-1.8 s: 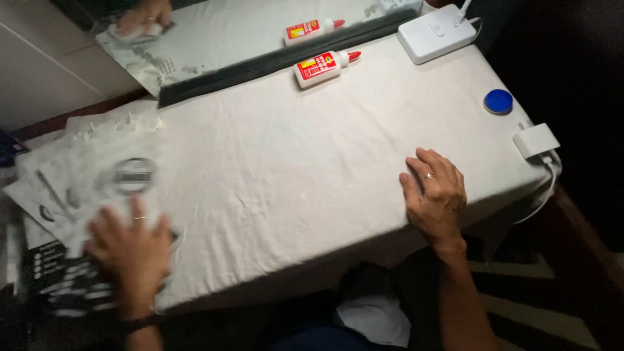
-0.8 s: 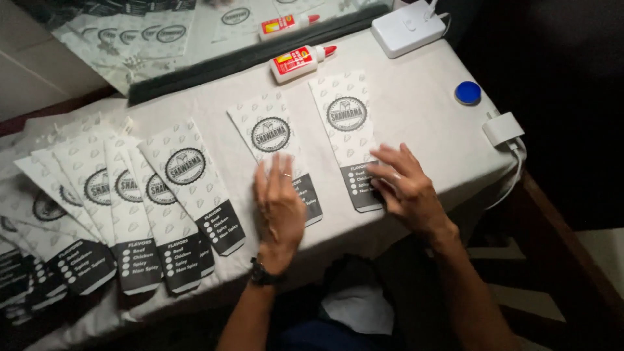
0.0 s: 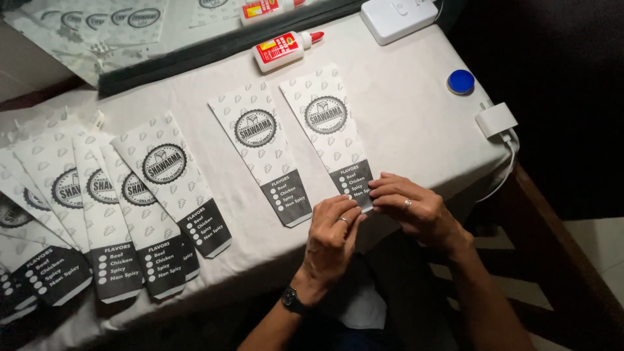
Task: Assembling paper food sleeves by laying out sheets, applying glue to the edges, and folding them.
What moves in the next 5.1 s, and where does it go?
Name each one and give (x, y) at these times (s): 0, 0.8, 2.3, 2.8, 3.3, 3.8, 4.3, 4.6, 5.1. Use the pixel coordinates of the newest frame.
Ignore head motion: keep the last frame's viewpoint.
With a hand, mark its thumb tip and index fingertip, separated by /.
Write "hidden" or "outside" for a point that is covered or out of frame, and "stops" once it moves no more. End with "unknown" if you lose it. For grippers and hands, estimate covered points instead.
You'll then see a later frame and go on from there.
shawarma paper sleeve: (330, 135) (358, 129) (426, 101) stops
shawarma paper sleeve: (261, 149) (266, 149) (338, 137) (335, 135) (354, 127) (387, 115) stops
shawarma paper sleeve: (174, 183) (174, 183) (174, 183) (174, 183) (174, 183) (174, 183) (174, 183) (289, 151) (298, 149)
left hand: (369, 216)/(362, 210) (316, 214)/(326, 199) (367, 218)/(358, 209) (356, 210)/(354, 208) (377, 204)/(384, 175) (412, 186)/(417, 159) (220, 226)/(217, 191) (318, 210)/(314, 177) (326, 237)/(322, 223)
right hand: (372, 208)/(372, 206) (380, 201)/(374, 183) (373, 211)/(373, 207) (372, 205)/(377, 201) (442, 163)/(444, 149) (446, 163)/(451, 147) (451, 166)/(453, 150) (362, 210)/(359, 193) (338, 233)/(338, 221)

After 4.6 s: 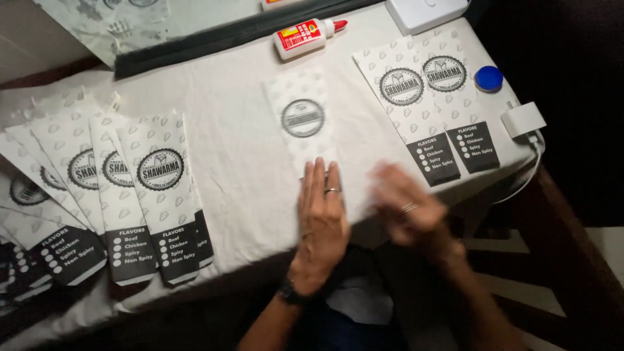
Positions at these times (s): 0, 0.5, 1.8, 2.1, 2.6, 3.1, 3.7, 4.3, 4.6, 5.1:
shawarma paper sleeve: (306, 139) (317, 137) (371, 119) stops
shawarma paper sleeve: (166, 193) (166, 193) (166, 193) (166, 193) (281, 147) (286, 145) (290, 150) stops
left hand: (332, 201)/(330, 167) (340, 229)/(337, 215) (392, 197)/(400, 174) (298, 210)/(309, 184) (302, 206)/(309, 167) (315, 237)/(309, 221) (312, 223)/(312, 221) (309, 226)/(312, 216) (314, 224)/(312, 216) (308, 224)/(312, 214)
right hand: (379, 203)/(378, 186) (353, 226)/(354, 213) (433, 178)/(438, 162) (433, 181)/(437, 164) (348, 217)/(341, 199) (330, 232)/(320, 212) (329, 222)/(333, 219) (339, 217)/(331, 213) (326, 224)/(331, 217) (337, 218)/(337, 212)

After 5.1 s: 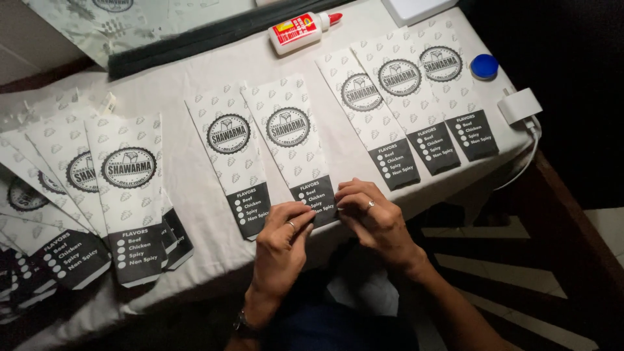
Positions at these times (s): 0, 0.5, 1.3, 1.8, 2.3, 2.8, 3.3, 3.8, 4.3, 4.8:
shawarma paper sleeve: (294, 150) (328, 131) stops
shawarma paper sleeve: (234, 158) (234, 158) (288, 146) (291, 146) stops
shawarma paper sleeve: (132, 195) (132, 195) (132, 195) (132, 195) (132, 195) (132, 195) (158, 190) (250, 158) (252, 159) (255, 163)
left hand: (311, 221)/(315, 211) (353, 206)/(358, 187) (319, 211)/(314, 195) (320, 230)/(316, 221) (318, 222)/(316, 218) (310, 223)/(316, 213) (203, 228)/(202, 197) (286, 201)/(275, 173) (289, 232)/(276, 210) (288, 242)/(285, 235)
right hand: (339, 213)/(340, 208) (390, 183)/(394, 167) (339, 210)/(334, 195) (336, 227)/(335, 220) (336, 218)/(338, 217) (341, 213)/(321, 206) (321, 216)/(315, 203) (321, 217)/(313, 201) (310, 225)/(299, 215) (305, 239)/(298, 234)

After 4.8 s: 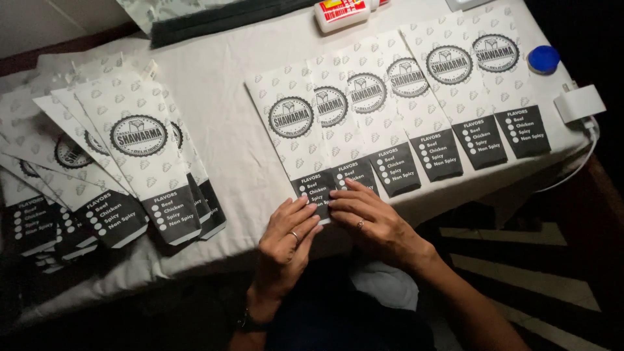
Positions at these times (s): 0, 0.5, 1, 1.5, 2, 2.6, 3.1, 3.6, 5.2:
shawarma paper sleeve: hidden hidden hidden (252, 161) (254, 164) (232, 162) (237, 161) (246, 166) (247, 157)
shawarma paper sleeve: (148, 160) (148, 160) (164, 164) (218, 161) (220, 160) (115, 80) (103, 56) (207, 142) (91, 157)
left hand: (321, 224)/(319, 217) (310, 218)/(315, 212) (239, 213)/(243, 195) (260, 218)/(269, 195) (259, 192)/(208, 176) (94, 120)/(53, 93) (132, 129)/(104, 102) (204, 164)/(182, 161) (193, 209)/(197, 207)
right hand: (341, 223)/(334, 217) (338, 211)/(333, 209) (335, 224)/(318, 211) (334, 223)/(319, 210) (285, 235)/(270, 224) (284, 232)/(272, 221) (289, 236)/(270, 218) (282, 232)/(270, 219) (290, 227)/(279, 215)

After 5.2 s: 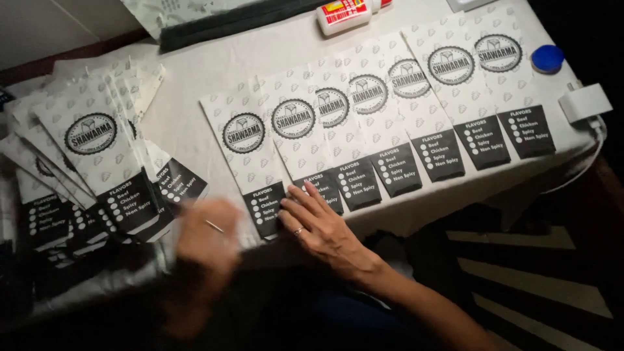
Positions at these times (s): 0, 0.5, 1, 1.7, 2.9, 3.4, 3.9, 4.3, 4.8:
shawarma paper sleeve: (102, 156) (102, 156) (102, 156) (102, 156) (126, 100) (39, 155) (54, 151) stops
shawarma paper sleeve: (156, 160) (156, 160) (156, 160) (162, 165) (221, 165) (221, 165) (221, 165) (221, 165) (227, 167)
shawarma paper sleeve: hidden hidden hidden hidden hidden hidden (167, 147) (187, 179) (192, 180)
left hand: (196, 207)/(201, 205) (276, 239)/(275, 231) (274, 230)/(273, 230) (237, 208)/(223, 187) (156, 166)/(113, 155) (39, 203)/(17, 195) (157, 213)/(145, 195) (209, 220)/(187, 216) (240, 247)/(237, 240)
right hand: (292, 225)/(282, 214) (298, 237)/(288, 229) (294, 224)/(293, 229) (295, 232)/(277, 219) (299, 233)/(281, 220) (295, 232)/(277, 215) (297, 235)/(277, 218) (286, 238)/(271, 219) (251, 246)/(251, 240)

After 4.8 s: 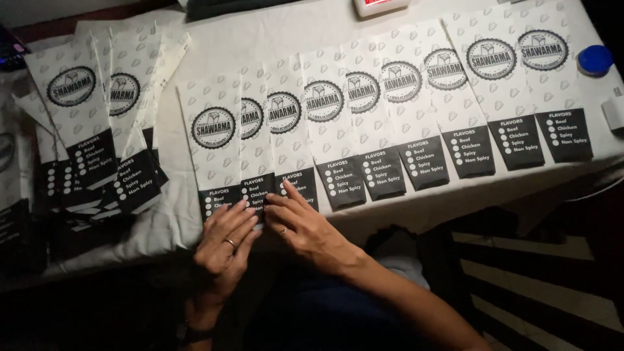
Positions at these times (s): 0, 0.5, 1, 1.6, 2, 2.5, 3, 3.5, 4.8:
left hand: (259, 227)/(258, 221) (252, 220)/(249, 223) (222, 240)/(214, 225) (219, 236)/(218, 220) (217, 235)/(218, 229) (209, 225)/(213, 222) (210, 226)/(217, 221) (291, 180)/(296, 184) (441, 163)/(439, 172)
right hand: (272, 227)/(270, 222) (271, 223)/(273, 222) (269, 226)/(260, 213) (241, 234)/(233, 221) (232, 232)/(233, 228) (231, 228)/(230, 223) (223, 229)/(223, 218) (315, 213)/(303, 193) (492, 126)/(495, 129)

